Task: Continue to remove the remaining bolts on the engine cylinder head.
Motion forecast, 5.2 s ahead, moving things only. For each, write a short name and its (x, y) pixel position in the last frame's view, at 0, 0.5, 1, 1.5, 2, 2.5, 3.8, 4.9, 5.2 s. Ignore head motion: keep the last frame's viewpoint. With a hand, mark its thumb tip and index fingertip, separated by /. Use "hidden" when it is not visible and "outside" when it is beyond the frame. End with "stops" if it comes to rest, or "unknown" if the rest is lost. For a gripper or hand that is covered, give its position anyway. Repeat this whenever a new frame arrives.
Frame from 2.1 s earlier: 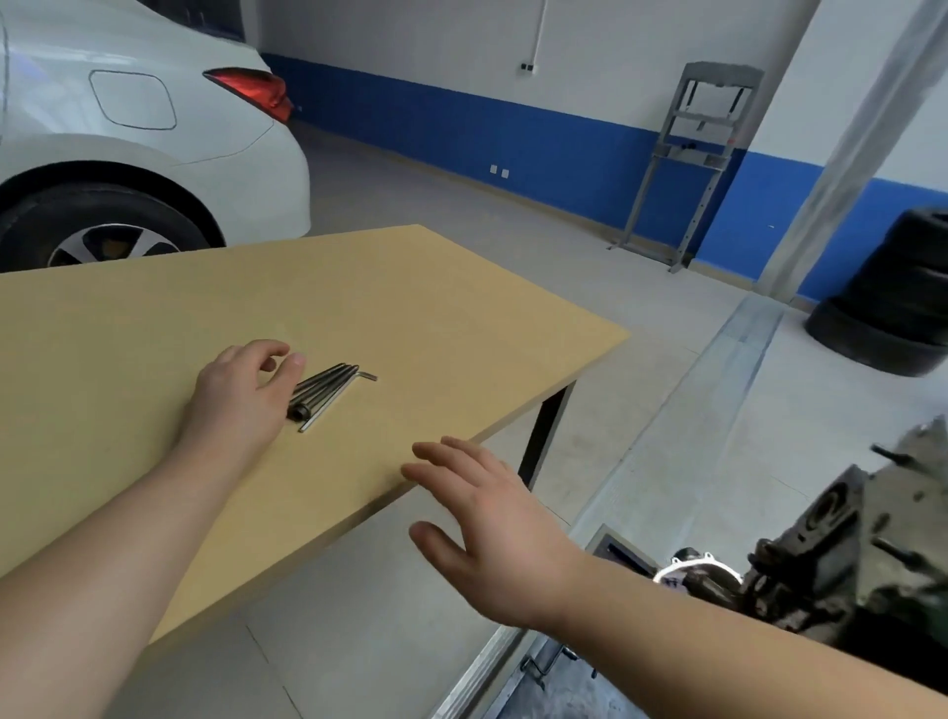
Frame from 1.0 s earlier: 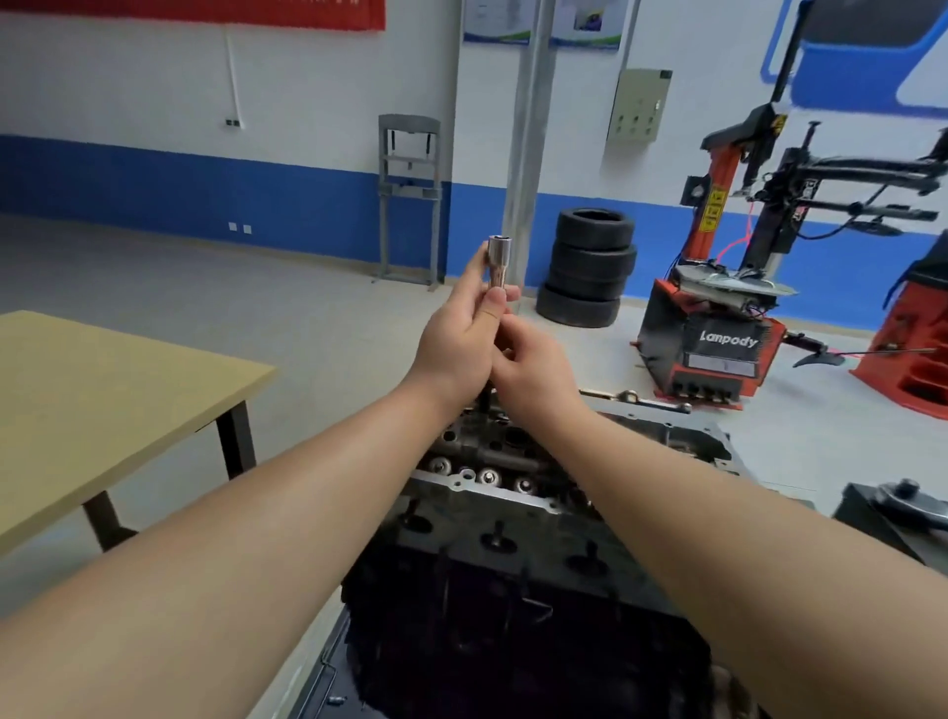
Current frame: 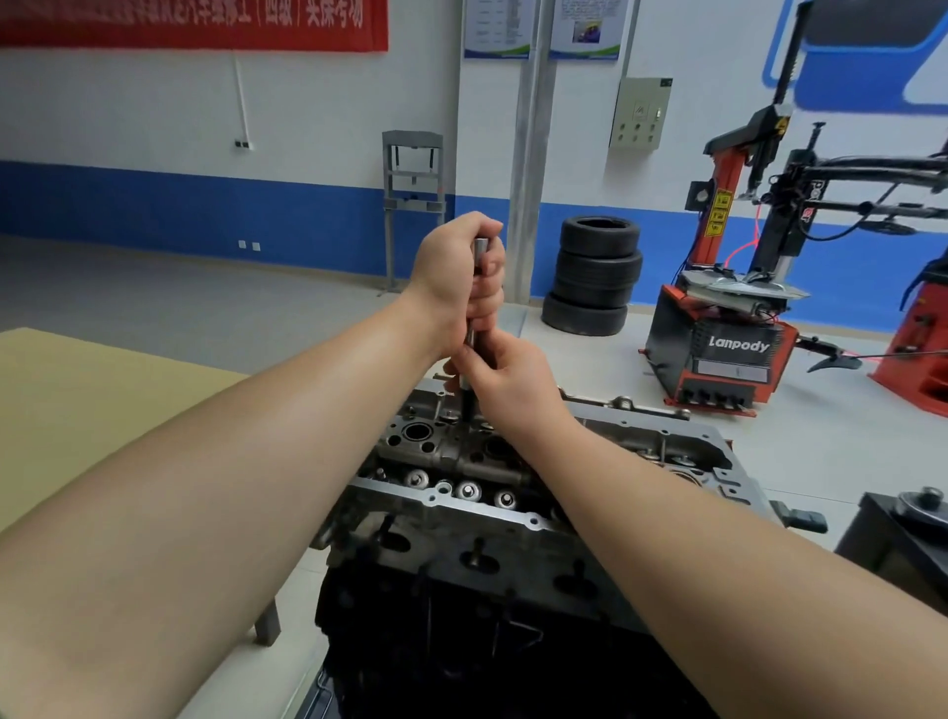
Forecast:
left hand: (493, 232)/(479, 269) (530, 240)/(507, 275) (492, 248)/(479, 268) (516, 190)/(522, 249) (443, 258)/(480, 310) (454, 298)/(490, 333) (482, 361)/(489, 340) (467, 368)/(470, 368) (475, 367)/(487, 361)
right hand: (455, 346)/(454, 359) (448, 363)/(456, 366) (456, 362)/(450, 369) (468, 259)/(454, 294) (484, 225)/(456, 300) (442, 235)/(456, 255) (447, 196)/(474, 234) (446, 232)/(452, 254) (470, 224)/(466, 248)

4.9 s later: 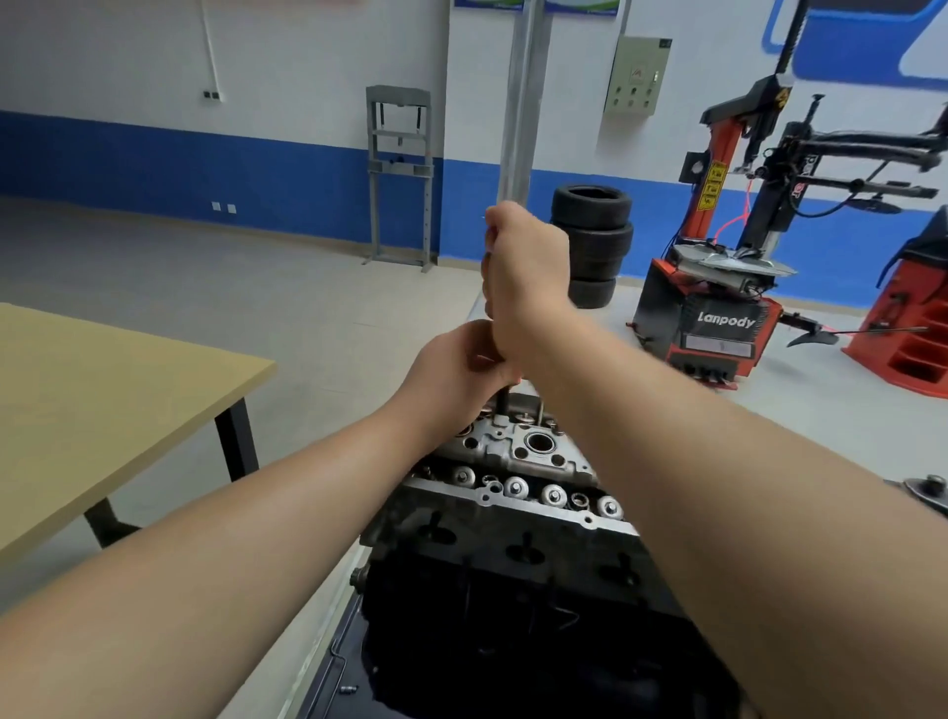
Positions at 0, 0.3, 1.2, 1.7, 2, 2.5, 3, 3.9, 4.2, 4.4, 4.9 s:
left hand: (509, 363)/(514, 365) (517, 362)/(534, 358) (523, 364)/(521, 368) (491, 361)/(486, 381) (519, 363)/(528, 353) (526, 367)/(528, 356) (515, 360)/(528, 345) (499, 351)/(505, 360) (518, 364)/(523, 352) (491, 356)/(496, 374) (498, 369)/(515, 379)
right hand: (493, 224)/(504, 250) (520, 217)/(515, 242) (473, 244)/(515, 259) (479, 233)/(495, 272) (495, 243)/(507, 256) (506, 212)/(519, 249) (492, 204)/(516, 236) (479, 224)/(489, 252) (489, 234)/(512, 257) (490, 230)/(504, 248) (497, 222)/(501, 251)

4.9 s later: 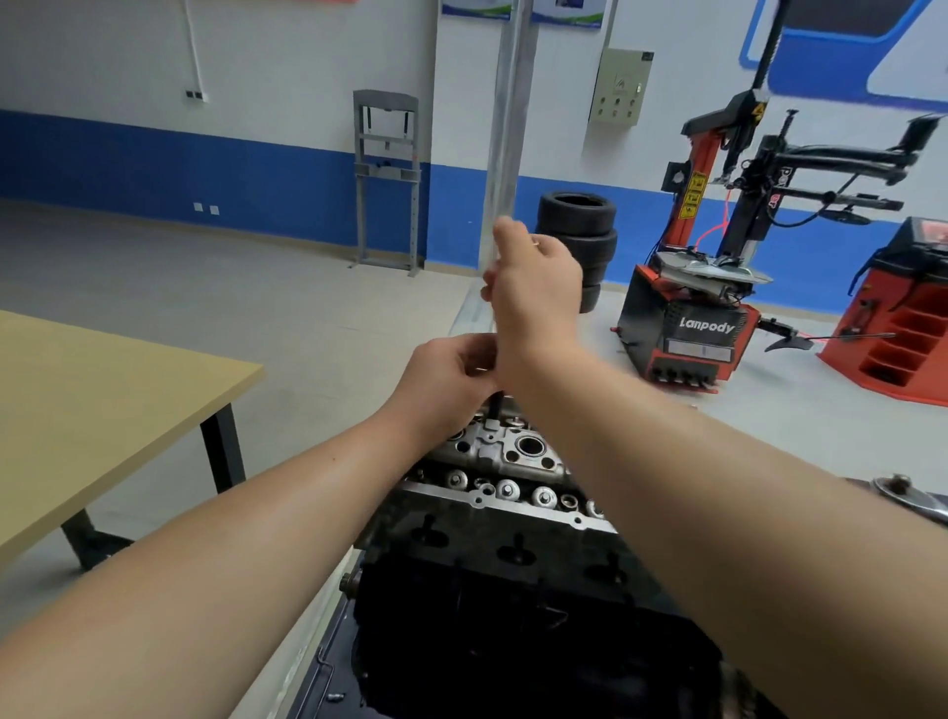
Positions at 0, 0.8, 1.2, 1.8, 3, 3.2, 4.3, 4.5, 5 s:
left hand: (490, 373)/(507, 384) (483, 362)/(494, 373) (481, 374)/(490, 387) (491, 373)/(498, 383) (494, 372)/(516, 380) (489, 356)/(504, 332) (447, 367)/(448, 372) stops
right hand: (490, 231)/(495, 260) (479, 247)/(485, 272) (494, 261)/(505, 257) (492, 257)/(513, 255) (490, 230)/(492, 248) (479, 232)/(496, 255) (834, 519)/(811, 496) (819, 506)/(810, 491) (815, 502)/(805, 495)

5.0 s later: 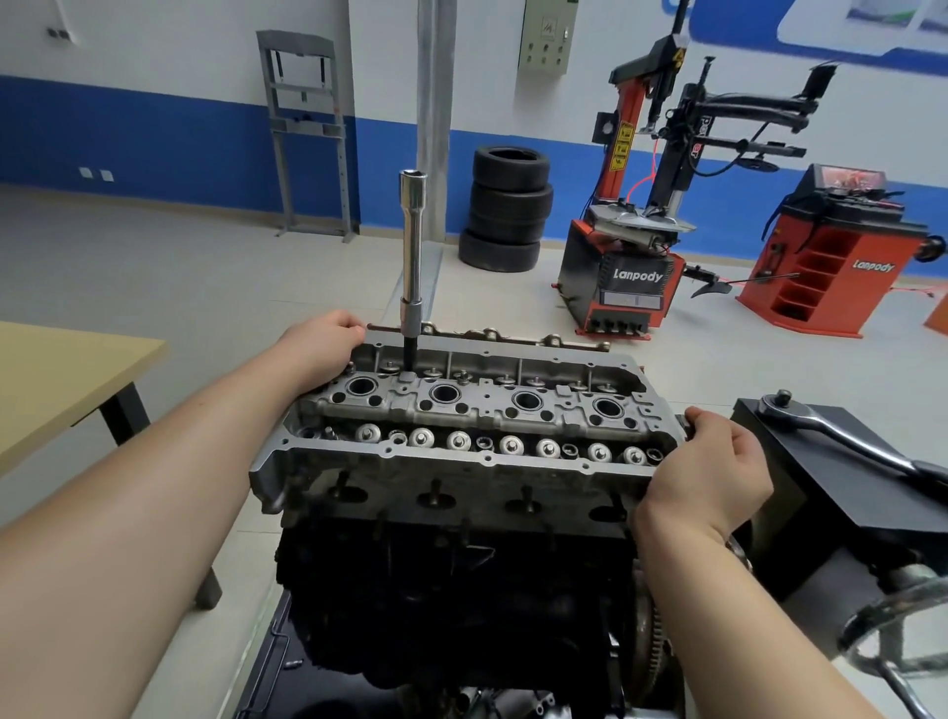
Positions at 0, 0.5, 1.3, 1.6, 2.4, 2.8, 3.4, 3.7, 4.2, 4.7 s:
chrome socket extension bar with bit: (412, 268) (412, 268) (411, 275) (413, 277) (431, 271) (426, 273) (430, 271) (419, 277) (424, 268) (426, 267)
left hand: (357, 323)/(364, 331) (363, 328)/(371, 336) (399, 237)/(414, 226) (437, 119)/(459, 187) (442, 154)/(474, 210) (444, 189)/(448, 200) (471, 184)/(424, 209) (456, 179)/(439, 215) (430, 300)/(439, 288) (433, 326)/(445, 305)
right hand: (701, 418)/(693, 413) (712, 428)/(709, 414) (387, 310)/(412, 312) (397, 307)/(411, 309) (406, 306)/(417, 318) (399, 300)/(412, 312) (403, 305)/(419, 319) (471, 288)/(459, 260) (426, 175)/(433, 188) (388, 178)/(438, 193)

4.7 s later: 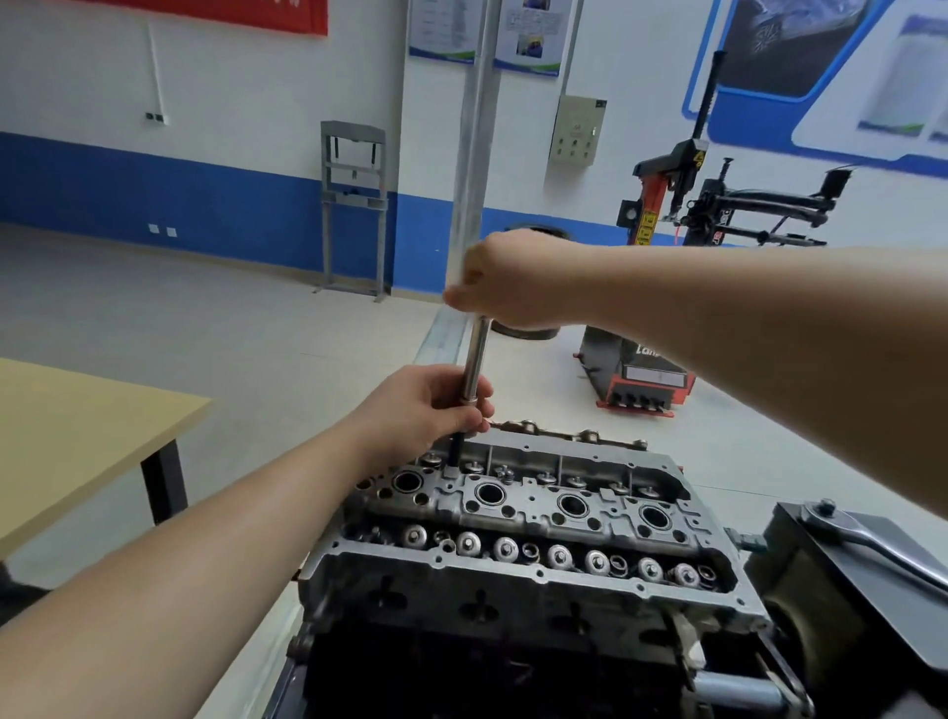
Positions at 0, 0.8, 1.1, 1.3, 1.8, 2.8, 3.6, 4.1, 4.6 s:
left hand: (474, 416)/(486, 397) (473, 413)/(469, 383) (465, 406)/(482, 386) (471, 409)/(475, 384) (462, 407)/(481, 387) (464, 409)/(480, 382) (441, 413)/(449, 434) (462, 409)/(472, 405) (468, 411)/(475, 407)
right hand: (447, 288)/(490, 302) (449, 297)/(487, 313) (465, 296)/(482, 316) (464, 299)/(492, 313) (440, 284)/(492, 307) (455, 285)/(492, 307) (464, 271)/(450, 302) (455, 263)/(452, 305) (422, 296)/(469, 323)

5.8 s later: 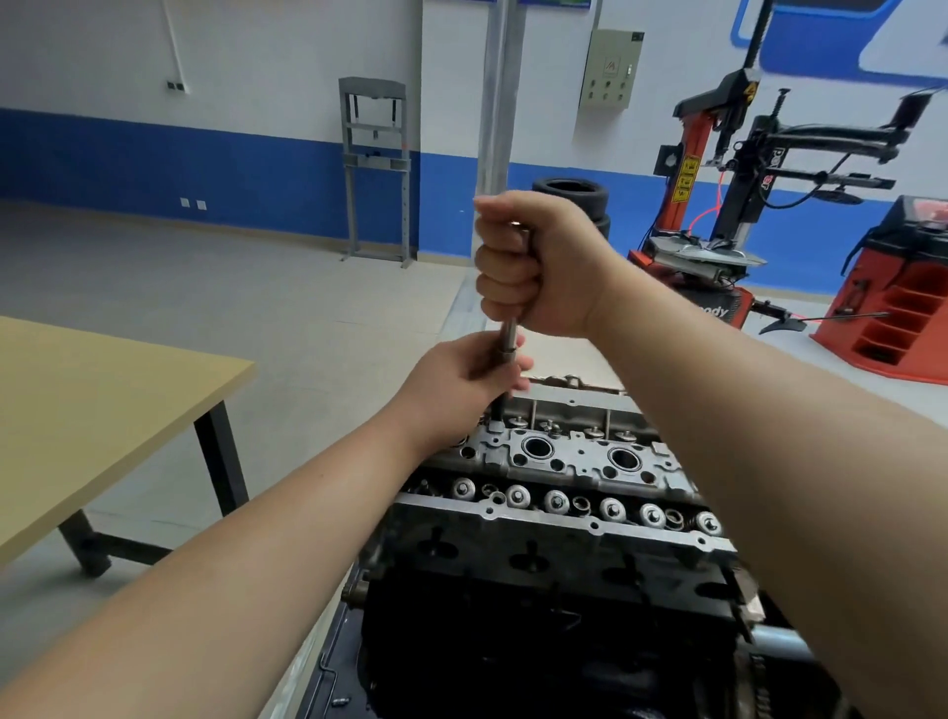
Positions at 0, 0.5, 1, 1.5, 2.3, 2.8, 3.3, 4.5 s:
left hand: (516, 364)/(523, 346) (517, 356)/(516, 362) (493, 357)/(488, 373) (492, 350)/(487, 365) (502, 356)/(516, 340) (511, 359)/(517, 340) (512, 362)/(517, 344) (522, 373)/(503, 357)
right hand: (479, 208)/(519, 240) (470, 219)/(504, 246) (474, 220)/(493, 256) (479, 221)/(490, 232) (482, 221)/(493, 245) (483, 213)/(512, 242) (465, 185)/(470, 240) (460, 242)/(474, 262)

